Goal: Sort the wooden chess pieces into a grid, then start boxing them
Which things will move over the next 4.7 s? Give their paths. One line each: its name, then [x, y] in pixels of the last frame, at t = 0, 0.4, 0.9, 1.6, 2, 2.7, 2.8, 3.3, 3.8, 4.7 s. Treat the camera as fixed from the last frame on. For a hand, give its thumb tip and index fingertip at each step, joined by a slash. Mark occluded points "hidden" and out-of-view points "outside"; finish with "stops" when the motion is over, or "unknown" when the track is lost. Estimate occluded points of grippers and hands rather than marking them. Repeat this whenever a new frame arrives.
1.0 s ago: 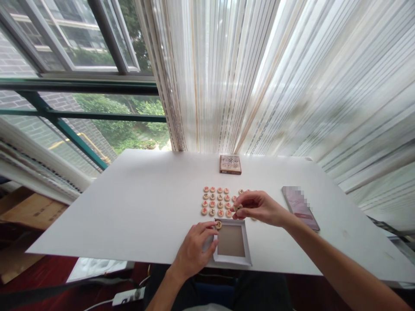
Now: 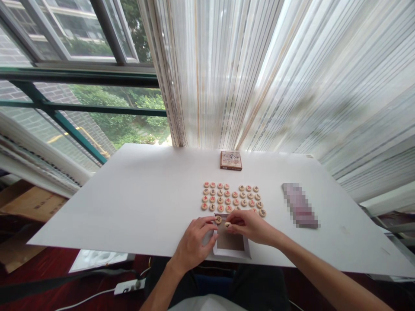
left hand: [215, 235]/[220, 230] [214, 235]/[220, 230] [215, 235]/[220, 231] [215, 235]/[220, 231] [215, 235]/[220, 231] [215, 235]/[220, 231] [215, 235]/[220, 231] [215, 235]/[220, 230] [218, 238]/[223, 229] [224, 245]/[228, 225]
right hand: [228, 227]/[227, 227] [228, 225]/[224, 229] [229, 225]/[223, 226] [231, 228]/[225, 226] [230, 228]/[226, 227] [229, 231]/[222, 226] [229, 231]/[221, 226] [237, 230]/[229, 225] [254, 239]/[246, 229] [239, 275]/[236, 245]

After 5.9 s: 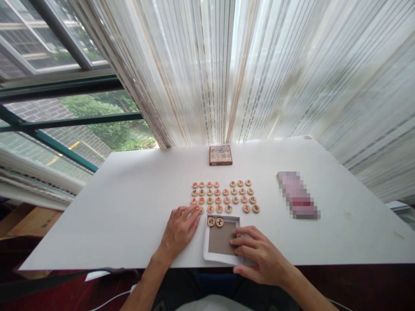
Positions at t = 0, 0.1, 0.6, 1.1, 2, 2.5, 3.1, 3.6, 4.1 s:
round wooden chess piece with black character: [201, 210] [201, 213] [196, 234] [193, 227] [221, 228] [231, 230] [236, 237] [229, 236] [225, 231]
left hand: [197, 218]/[204, 208] [196, 221]/[204, 212] [194, 238]/[197, 230] [194, 232]/[193, 220] [221, 227]/[227, 224] [233, 235]/[237, 224] [236, 244]/[242, 233] [228, 244]/[234, 233] [217, 248]/[222, 230]
right hand: [234, 270]/[237, 258] [234, 269]/[237, 258] [237, 261]/[236, 251] [242, 247]/[238, 241] [245, 239]/[239, 231] [243, 237]/[237, 230] [242, 236]/[238, 233] [231, 237]/[227, 231] [226, 231]/[226, 228]

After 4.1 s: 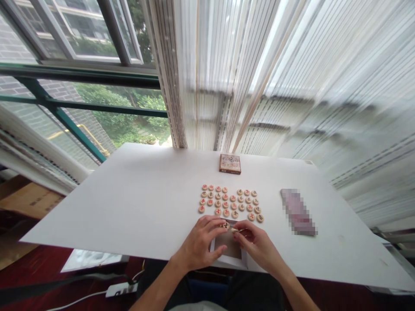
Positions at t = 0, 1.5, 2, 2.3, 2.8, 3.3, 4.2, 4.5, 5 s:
round wooden chess piece with black character: [235, 233] [220, 234] [218, 235] stops
left hand: [225, 248]/[231, 231] [212, 236]/[221, 226] [212, 236]/[221, 226] [212, 235]/[221, 225] [211, 232]/[220, 223] [215, 235]/[221, 225] [216, 235]/[220, 229] [214, 234]/[219, 228] [213, 231]/[218, 226]
right hand: [235, 233]/[234, 231] [224, 231]/[221, 233] [221, 233]/[220, 237] [223, 234]/[220, 237] [222, 238]/[218, 240] [231, 237]/[224, 236] [229, 235]/[222, 232] [249, 222]/[243, 214] [261, 239]/[260, 221]

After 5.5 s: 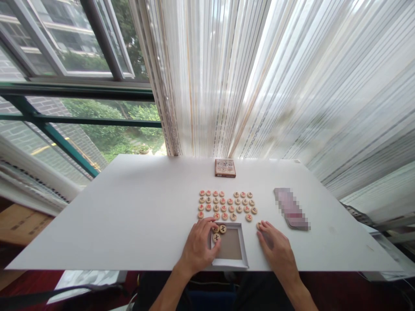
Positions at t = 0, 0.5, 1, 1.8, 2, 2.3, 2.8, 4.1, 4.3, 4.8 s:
round wooden chess piece with black character: [259, 226] [260, 227] [265, 229] [237, 194] [230, 189] [236, 185] [240, 187] [238, 188] [237, 190] [236, 195]
left hand: [216, 239]/[219, 230] [216, 240]/[219, 237] [217, 239]/[219, 235] [215, 233]/[218, 228] [215, 232]/[217, 229] [216, 234]/[218, 228] [217, 238]/[222, 236] [217, 240]/[222, 237] [215, 242]/[221, 238] [216, 239]/[219, 230]
right hand: [259, 233]/[258, 226] [259, 232]/[259, 228] [266, 233]/[267, 225] [240, 201]/[235, 193] [234, 192]/[228, 186] [240, 187]/[234, 182] [241, 190]/[240, 186] [242, 191]/[238, 187] [240, 195]/[237, 189] [238, 199]/[235, 194]

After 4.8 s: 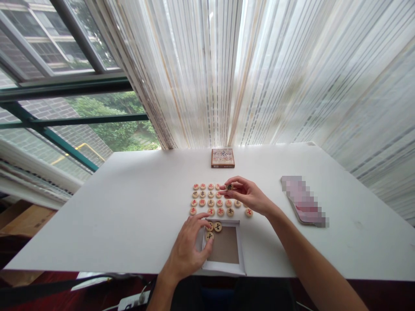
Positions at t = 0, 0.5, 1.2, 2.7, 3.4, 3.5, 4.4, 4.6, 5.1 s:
round wooden chess piece with black character: [230, 187] [227, 190] [225, 198] [225, 228] stops
left hand: [208, 238]/[211, 229] [207, 236]/[210, 227] [207, 234]/[211, 226] [207, 239]/[212, 238] [207, 241]/[212, 237] [207, 241]/[212, 237] [204, 235]/[210, 234] [202, 232]/[208, 230] [202, 232]/[205, 224]
right hand: [229, 193]/[227, 186] [228, 196]/[226, 190] [224, 199]/[224, 200] [228, 225]/[225, 230] [229, 236]/[223, 233] [229, 234]/[223, 231] [233, 232]/[227, 229] [248, 229]/[244, 225] [259, 224]/[256, 223]

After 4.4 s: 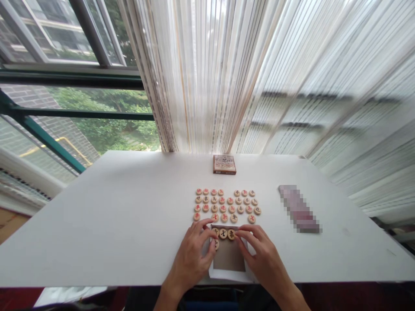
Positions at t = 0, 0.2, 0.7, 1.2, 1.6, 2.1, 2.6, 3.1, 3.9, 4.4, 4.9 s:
round wooden chess piece with black character: [252, 193] [252, 193] [252, 193] [252, 193] [252, 193] [252, 193] [252, 193] [252, 193] [253, 189] [264, 192] [249, 245]
left hand: [211, 242]/[217, 241] [209, 238]/[215, 237] [209, 238]/[212, 230] [213, 246]/[217, 236] [205, 231]/[207, 227] [206, 205]/[208, 201] [228, 210]/[231, 206] [240, 182]/[242, 180] [256, 193]/[256, 191] [265, 198]/[270, 193] [252, 249]/[255, 238]
right hand: [241, 238]/[235, 235] [255, 236]/[250, 232] [264, 231]/[260, 230] [264, 231]/[259, 231] [264, 232]/[259, 232] [266, 232]/[260, 233] [265, 233]/[260, 234] [265, 233]/[260, 234] [265, 233]/[260, 233] [264, 233]/[260, 233] [254, 243]/[249, 235]

